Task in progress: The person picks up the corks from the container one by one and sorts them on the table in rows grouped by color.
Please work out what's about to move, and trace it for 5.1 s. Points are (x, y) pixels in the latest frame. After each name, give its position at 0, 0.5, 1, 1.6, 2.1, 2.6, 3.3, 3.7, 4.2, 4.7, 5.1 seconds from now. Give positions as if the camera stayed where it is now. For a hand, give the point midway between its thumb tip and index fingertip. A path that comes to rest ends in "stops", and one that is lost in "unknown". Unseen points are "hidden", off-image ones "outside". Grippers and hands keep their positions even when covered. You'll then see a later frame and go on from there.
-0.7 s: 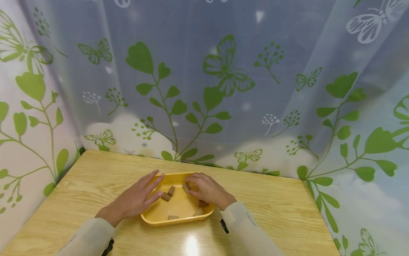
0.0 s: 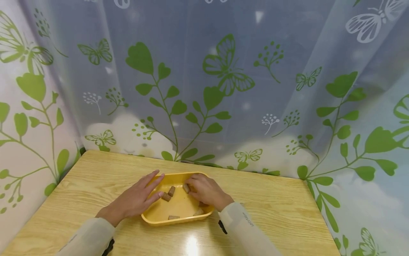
light beige cork: (186, 188) (186, 192) (183, 190) (185, 190) (190, 191) (198, 190) (216, 189) (225, 191) (236, 191) (245, 198) (248, 203)
right hand: (188, 186) (188, 189) (185, 188) (187, 188) (192, 188) (199, 187) (216, 187) (224, 187) (235, 189) (244, 195) (247, 199)

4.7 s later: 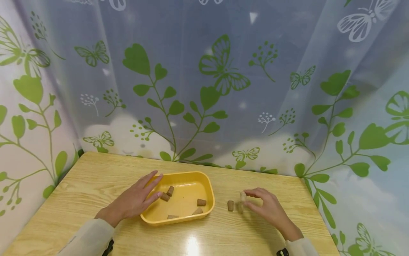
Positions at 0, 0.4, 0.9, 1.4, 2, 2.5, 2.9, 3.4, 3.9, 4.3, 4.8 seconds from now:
light beige cork: (243, 196) (246, 201) (249, 204) (249, 208) stops
right hand: (242, 193) (245, 197) (248, 201) stops

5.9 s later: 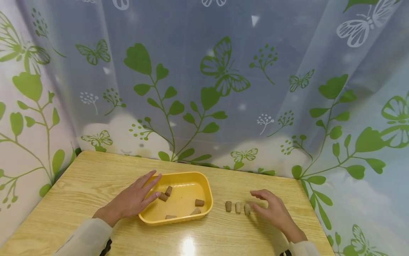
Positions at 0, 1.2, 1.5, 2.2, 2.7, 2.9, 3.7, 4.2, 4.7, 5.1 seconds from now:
right hand: (248, 194) (225, 187) (218, 187) (203, 189) (199, 193) (197, 195) (196, 198) (197, 199) (196, 200) (193, 198)

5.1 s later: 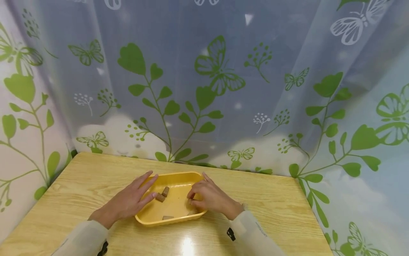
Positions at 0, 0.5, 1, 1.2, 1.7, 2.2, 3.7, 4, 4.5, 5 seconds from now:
dark brown cork: (190, 200) (190, 195) (203, 191) (212, 190) (229, 192) (243, 196) (254, 211) stops
right hand: (190, 198) (190, 192) (203, 188) (210, 186) (227, 187) (240, 190) (252, 203) (252, 203) (252, 202) (249, 206)

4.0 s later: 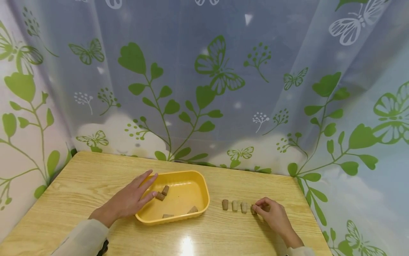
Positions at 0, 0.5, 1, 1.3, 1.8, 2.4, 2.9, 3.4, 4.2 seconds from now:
right hand: (251, 202) (251, 201) (248, 205) (250, 204) (249, 204) (251, 200) (244, 195) (231, 191) (214, 189)

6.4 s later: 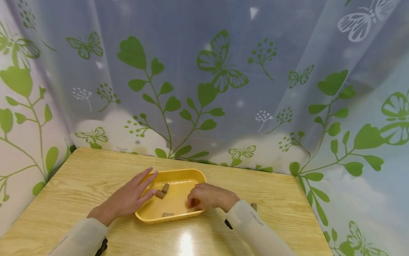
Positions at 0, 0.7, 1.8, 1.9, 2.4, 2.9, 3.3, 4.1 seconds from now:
light beige cork: (191, 208) (189, 200) (214, 197) (217, 198) (223, 210) (224, 222) stops
right hand: (191, 205) (190, 196) (214, 193) (217, 194) (224, 205) (224, 216) (224, 219) (224, 215)

